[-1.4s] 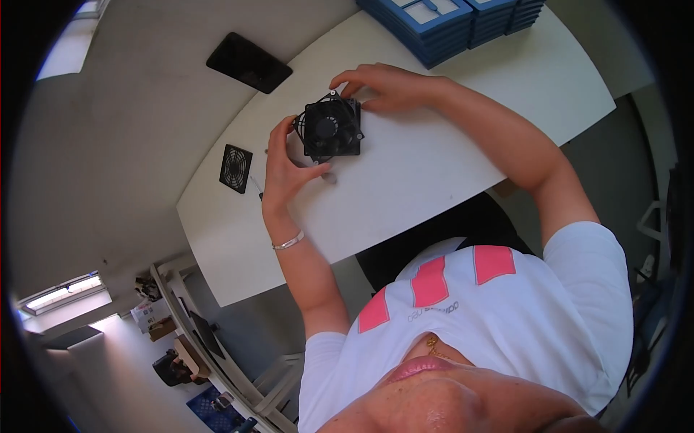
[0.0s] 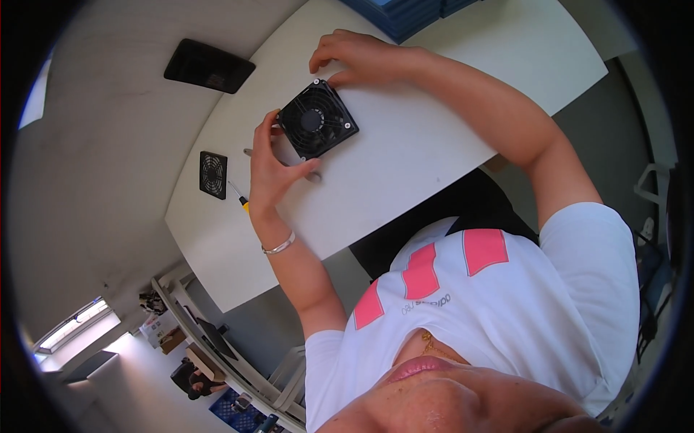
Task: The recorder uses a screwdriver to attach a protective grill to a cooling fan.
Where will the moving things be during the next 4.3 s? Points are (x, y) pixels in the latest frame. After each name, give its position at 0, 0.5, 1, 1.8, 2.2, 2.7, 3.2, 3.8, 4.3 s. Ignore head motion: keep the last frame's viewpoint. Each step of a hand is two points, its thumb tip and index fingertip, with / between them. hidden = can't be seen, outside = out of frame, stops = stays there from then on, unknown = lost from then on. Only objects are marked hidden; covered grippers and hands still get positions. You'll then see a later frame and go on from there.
black cooling fan with grill: (316, 120) (314, 120) (318, 121) (322, 111) (331, 109) (337, 103) (338, 109) (339, 122) (337, 126)
left hand: (317, 164)/(279, 112) (319, 162)/(279, 109) (321, 159)/(282, 109) (328, 151)/(286, 105) (335, 148)/(292, 102) (346, 149)/(297, 100) (322, 130)/(295, 104) (305, 120)/(301, 121) (301, 122)/(299, 127)
right hand: (334, 82)/(317, 69) (354, 126)/(299, 83) (359, 128)/(298, 95) (367, 117)/(300, 81) (364, 129)/(310, 85) (375, 122)/(316, 79) (374, 125)/(314, 83) (372, 135)/(312, 100) (369, 138)/(312, 103)

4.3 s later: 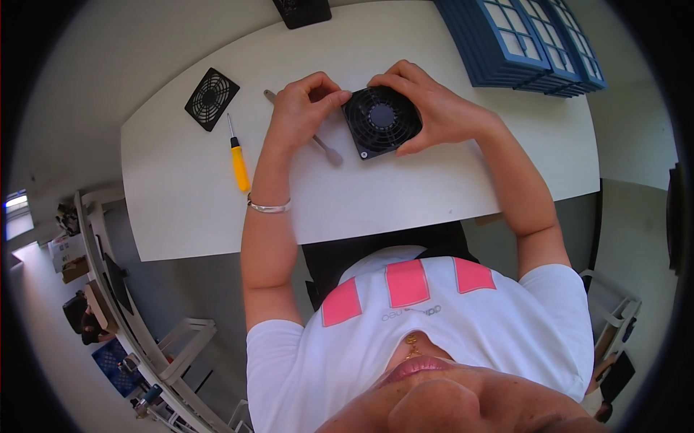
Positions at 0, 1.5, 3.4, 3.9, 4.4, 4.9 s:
yellow-handled screwdriver: (237, 155) (229, 177) (310, 70) (320, 73) (320, 70) (333, 70)
left hand: (346, 96)/(338, 98) (228, 188)/(212, 177) (312, 62)/(289, 41) (325, 73)/(309, 41) (321, 68)/(296, 37) (335, 79)/(313, 39)
right hand: (404, 146)/(376, 86) (388, 141)/(368, 82) stops

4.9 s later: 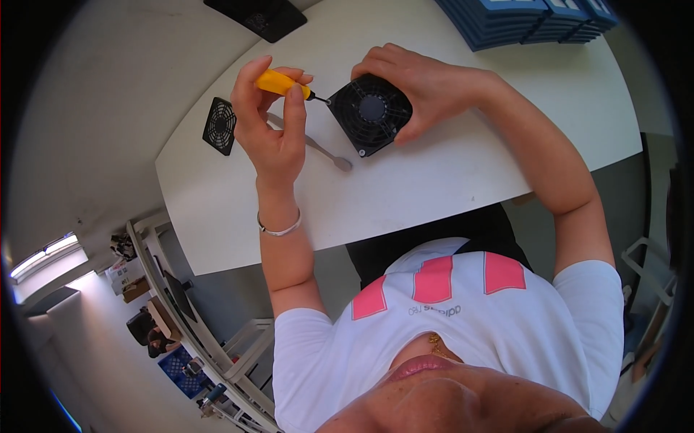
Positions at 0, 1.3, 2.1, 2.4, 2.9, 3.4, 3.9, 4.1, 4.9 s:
left hand: (308, 88)/(269, 59) (281, 85)/(258, 67) (303, 95)/(281, 66) (281, 88)/(251, 65) (284, 88)/(252, 68) (283, 89)/(257, 71) (283, 85)/(246, 77) (285, 90)/(253, 74) (282, 91)/(253, 70)

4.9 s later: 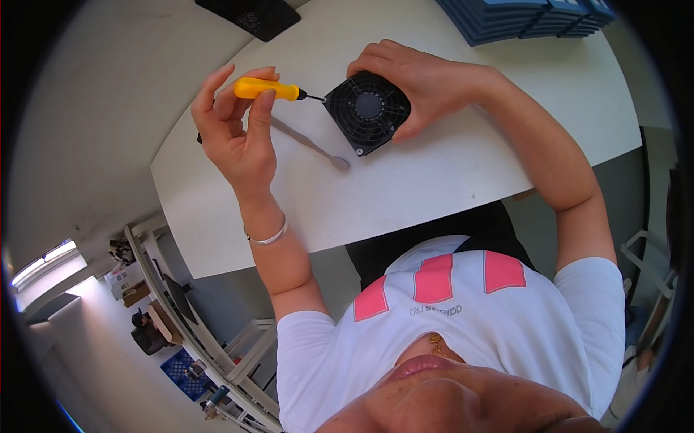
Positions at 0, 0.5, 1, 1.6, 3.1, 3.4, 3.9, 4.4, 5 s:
black cooling fan with grill: (367, 110) (367, 111) (370, 95) (367, 88) (371, 121) stops
yellow-handled screwdriver: (275, 91) (276, 93) (287, 104) (259, 106) (285, 95) (278, 93) stops
left hand: (277, 89)/(247, 69) (278, 87)/(244, 79) (300, 103)/(281, 86) (269, 96)/(240, 91) (302, 93)/(273, 65) (284, 86)/(254, 68) (269, 83)/(235, 76) (276, 88)/(249, 75) (276, 86)/(238, 80)
right hand: (399, 131)/(357, 74) (400, 131)/(358, 74) (408, 103)/(354, 45) (396, 113)/(354, 59) (405, 139)/(353, 85) stops

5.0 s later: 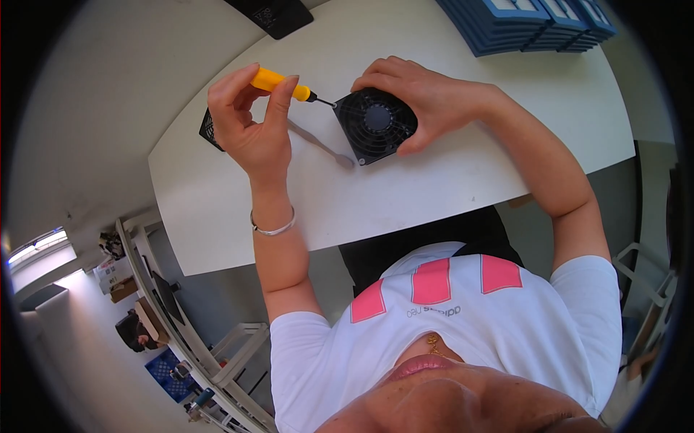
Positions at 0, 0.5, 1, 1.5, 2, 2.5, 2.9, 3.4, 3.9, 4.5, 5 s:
black cooling fan with grill: (375, 122) (376, 121) (375, 122) (373, 122) (373, 123) (375, 122) (374, 121) (366, 97) (365, 99) (376, 121) (375, 121)
yellow-handled screwdriver: (288, 87) (292, 89) (285, 88) (289, 88) (283, 89) (291, 90) (289, 94) (320, 102) (278, 94) (288, 82) (292, 84)
left hand: (291, 80)/(255, 71) (290, 83)/(264, 72) (277, 85)/(243, 65) (289, 87)/(255, 73) (282, 80)/(251, 69) (291, 88)/(264, 66) (293, 92)/(265, 76) (343, 99)/(313, 89) (282, 85)/(252, 82) (276, 75)/(259, 65) (288, 77)/(266, 67)
right hand: (407, 144)/(361, 88) (408, 143)/(362, 87) (407, 143)/(361, 88) (404, 145)/(359, 88) (406, 144)/(360, 88) (403, 141)/(360, 87) (410, 137)/(358, 81) (406, 97)/(385, 64) (390, 97)/(374, 60) (397, 120)/(371, 85) (396, 122)/(370, 85)

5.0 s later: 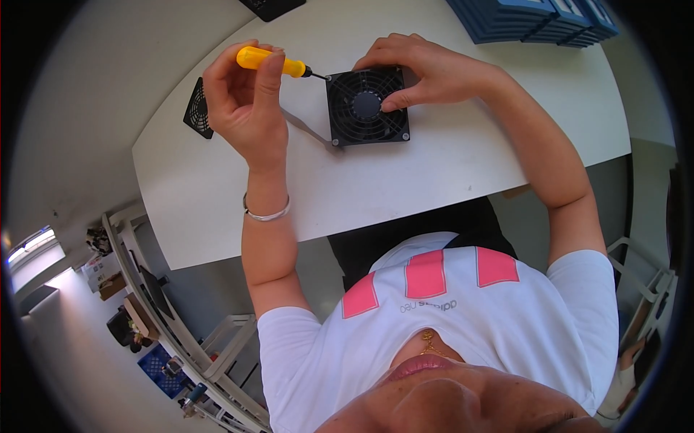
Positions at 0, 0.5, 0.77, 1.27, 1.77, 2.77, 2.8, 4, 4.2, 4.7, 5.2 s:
black cooling fan with grill: (368, 106) (367, 105) (367, 107) (367, 106) (367, 106) (368, 105) (368, 104) (388, 94) (383, 90) (382, 89) (380, 95)
yellow-handled screwdriver: (280, 64) (281, 64) (277, 64) (274, 62) (284, 61) (293, 55) (294, 55) (297, 61) (290, 60) (287, 59) (294, 66)
left hand: (276, 57)/(252, 46) (277, 59)/(254, 48) (271, 56)/(248, 48) (255, 53)/(242, 42) (288, 57)/(267, 30) (308, 54)/(275, 27) (309, 54)/(276, 28) (306, 60)/(275, 24) (299, 55)/(259, 30) (288, 56)/(270, 23) (308, 59)/(285, 34)

